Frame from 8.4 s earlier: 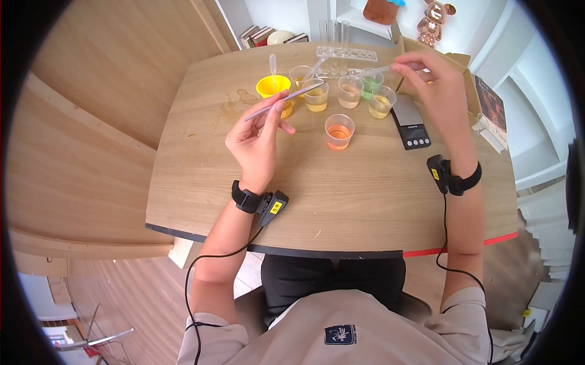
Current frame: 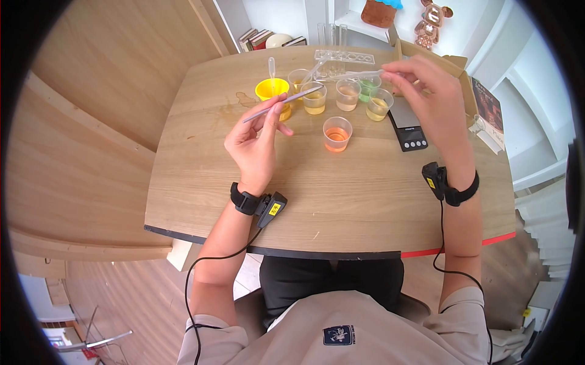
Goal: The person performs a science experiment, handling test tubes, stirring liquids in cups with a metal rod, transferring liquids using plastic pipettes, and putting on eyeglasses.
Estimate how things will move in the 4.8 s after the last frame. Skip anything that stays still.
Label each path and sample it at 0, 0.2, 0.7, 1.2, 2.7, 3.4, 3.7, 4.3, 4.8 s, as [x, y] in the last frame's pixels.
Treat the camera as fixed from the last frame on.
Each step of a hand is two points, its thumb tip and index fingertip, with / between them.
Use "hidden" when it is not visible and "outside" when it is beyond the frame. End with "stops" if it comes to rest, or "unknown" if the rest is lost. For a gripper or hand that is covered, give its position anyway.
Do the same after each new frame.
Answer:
clear plastic pipette: [364, 75] [362, 68] [366, 62] [368, 61] [364, 79] [361, 81] [351, 94] [349, 94] [347, 97]
right hand: [392, 76]/[392, 68] [395, 71]/[393, 61] [397, 70]/[392, 59] [391, 74]/[390, 62] [388, 78]/[390, 69] [378, 82]/[377, 73] [373, 89]/[376, 83] [372, 89]/[374, 82] [371, 90]/[372, 80]

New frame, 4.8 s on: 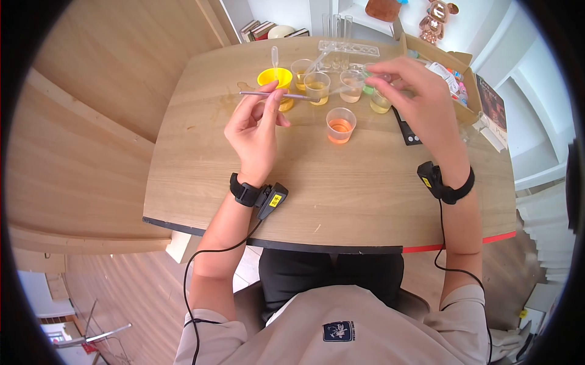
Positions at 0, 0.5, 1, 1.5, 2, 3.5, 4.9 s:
clear plastic pipette: [351, 87] [332, 107] [327, 112] [327, 112] [324, 116] [333, 112] [322, 128]
right hand: [376, 80]/[377, 71] [350, 106]/[347, 97] [348, 108]/[347, 102] [346, 110]/[346, 102] [342, 114]/[342, 105] [338, 125]/[339, 113] [329, 147]/[335, 137]

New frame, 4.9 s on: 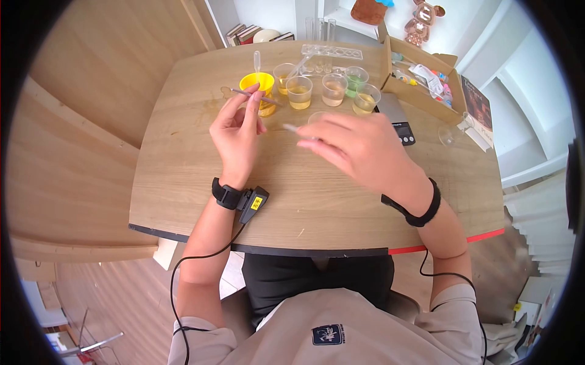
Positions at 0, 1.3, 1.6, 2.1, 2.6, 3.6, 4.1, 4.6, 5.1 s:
clear plastic pipette: [302, 132] [299, 134] [304, 140] [320, 152] [299, 149] [317, 154] [301, 145] [295, 150] [275, 131]
left hand: [257, 96]/[257, 87] [256, 96]/[256, 87] [256, 97]/[256, 87] [253, 96]/[254, 85] [247, 93]/[248, 78] [248, 95]/[250, 82] [249, 94]/[252, 82] [250, 95]/[252, 83] [248, 96]/[247, 84]
right hand: [309, 151]/[315, 140] [307, 151]/[329, 144] [311, 147]/[334, 142] [312, 152]/[333, 148] [308, 151]/[327, 150] [308, 149]/[329, 151] [305, 147]/[329, 150] [304, 147]/[326, 149] [286, 120]/[307, 116]

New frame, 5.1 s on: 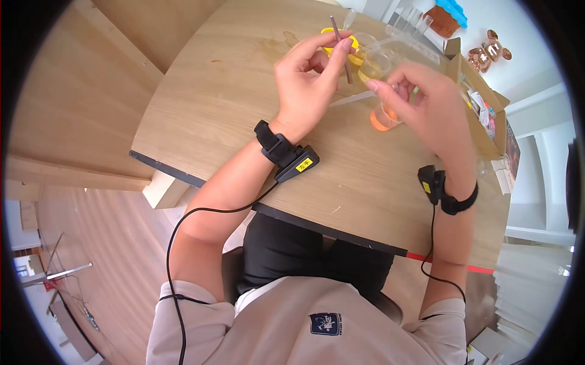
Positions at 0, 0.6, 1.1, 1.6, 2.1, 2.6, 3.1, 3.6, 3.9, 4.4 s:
metal stirring rod: [342, 49] [338, 46] [336, 45] [339, 48] [341, 50] [347, 61] [348, 62] stops
clear plastic pipette: [362, 96] [374, 86] [375, 77] [380, 76] [372, 76] [373, 84] [381, 77] [376, 83] [375, 86] [375, 91]
right hand: [381, 90]/[402, 96] [385, 84]/[388, 68] [381, 77]/[381, 55] [385, 72]/[385, 51] [380, 72]/[379, 54] [376, 81]/[379, 60] [389, 70]/[393, 50] [382, 80]/[387, 64] [380, 83]/[383, 66] [383, 89]/[386, 70]

